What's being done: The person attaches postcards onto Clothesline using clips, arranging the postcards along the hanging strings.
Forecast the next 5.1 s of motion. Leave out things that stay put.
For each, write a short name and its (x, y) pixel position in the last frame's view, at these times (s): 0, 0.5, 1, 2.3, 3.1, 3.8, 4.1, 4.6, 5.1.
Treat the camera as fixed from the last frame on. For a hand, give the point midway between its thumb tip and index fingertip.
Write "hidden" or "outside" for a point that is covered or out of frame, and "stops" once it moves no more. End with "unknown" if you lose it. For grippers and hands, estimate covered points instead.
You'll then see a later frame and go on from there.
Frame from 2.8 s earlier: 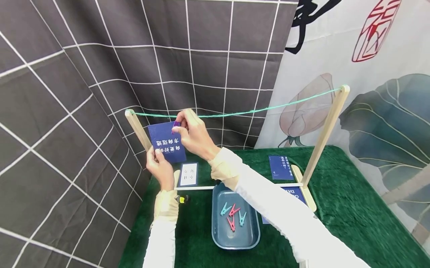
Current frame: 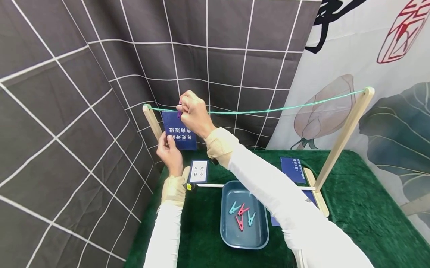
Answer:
navy postcard with white Chinese text: (180, 131) (180, 133) (181, 135) (182, 137) (184, 138) (186, 138) (189, 137) stops
purple clip: (179, 110) (179, 115) (180, 118) (183, 118) stops
left hand: (171, 133) (171, 134) (172, 136) (173, 138) (175, 141) (175, 142) (176, 145) (182, 166) (200, 189)
right hand: (186, 109) (185, 112) (188, 114) (186, 116) (187, 117) (195, 114) (215, 132) (241, 188) (254, 217)

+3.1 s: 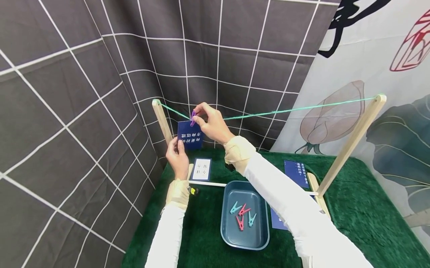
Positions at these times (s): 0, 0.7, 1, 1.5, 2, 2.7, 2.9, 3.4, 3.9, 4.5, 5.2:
light teal clip: (252, 220) (252, 220) (252, 220) (252, 220) (252, 220) (252, 220) (252, 220) hidden hidden (242, 224) (252, 214)
left hand: (182, 139) (181, 140) (182, 143) (187, 164) (203, 188) (224, 205) stops
right hand: (196, 115) (204, 113) (224, 132) (245, 190) (256, 219) (256, 219) (254, 219) (248, 216) (248, 219) (248, 222) (253, 213)

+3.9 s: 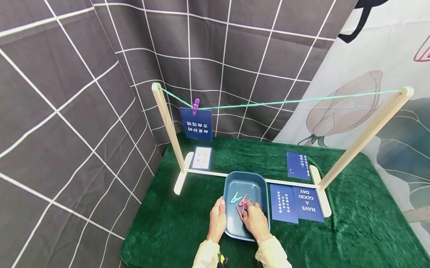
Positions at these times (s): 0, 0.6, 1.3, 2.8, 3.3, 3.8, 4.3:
light teal clip: hidden (242, 217) (252, 208) (260, 205) stops
left hand: (227, 200) (227, 200) (226, 200) (227, 200) (213, 175) (207, 164) (207, 166)
right hand: (248, 212) (248, 214) (253, 206) (264, 205) (260, 204) stops

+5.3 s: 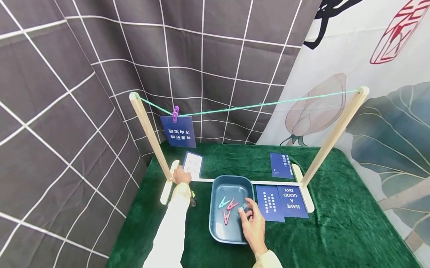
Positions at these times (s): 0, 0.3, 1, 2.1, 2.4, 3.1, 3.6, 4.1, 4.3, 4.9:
white postcard with blue border: (192, 165) (187, 165) (187, 174) (194, 191) (195, 190) (204, 185) (214, 173) (220, 161) (222, 157) (220, 148)
light teal clip: (244, 207) (244, 207) (243, 208) (243, 207) (243, 206) (240, 191) (237, 175) (235, 157) (234, 152) (232, 138)
left hand: (188, 172) (184, 171) (186, 183) (192, 203) (193, 202) (203, 197) (213, 185) (218, 172) (219, 168) (218, 159)
right hand: (245, 206) (245, 206) (245, 207) (245, 206) (246, 205) (242, 189) (241, 172) (239, 156) (238, 151) (236, 137)

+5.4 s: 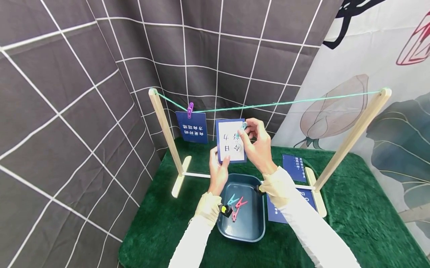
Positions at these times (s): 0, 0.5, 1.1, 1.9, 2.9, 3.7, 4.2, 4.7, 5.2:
light teal clip: (243, 127) (242, 122) (236, 115) (233, 106) (230, 106) (230, 110) (230, 114) stops
right hand: (247, 127) (245, 122) (241, 112) (239, 97) (236, 95) (236, 100) (235, 103) (232, 105) (232, 105)

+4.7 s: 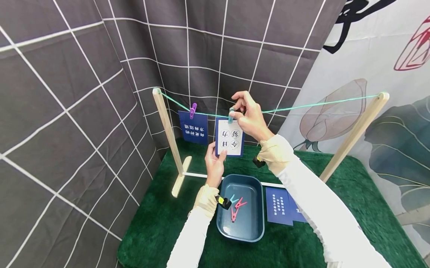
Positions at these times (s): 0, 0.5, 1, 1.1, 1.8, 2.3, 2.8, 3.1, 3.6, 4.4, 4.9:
left hand: (226, 146) (226, 147) (226, 147) (225, 147) (222, 147) (222, 147) (222, 148) (224, 149) (223, 154) (236, 192) (239, 203)
right hand: (235, 105) (235, 106) (234, 106) (233, 106) (229, 108) (229, 103) (232, 104) (241, 105) (260, 128) (275, 179) (268, 202)

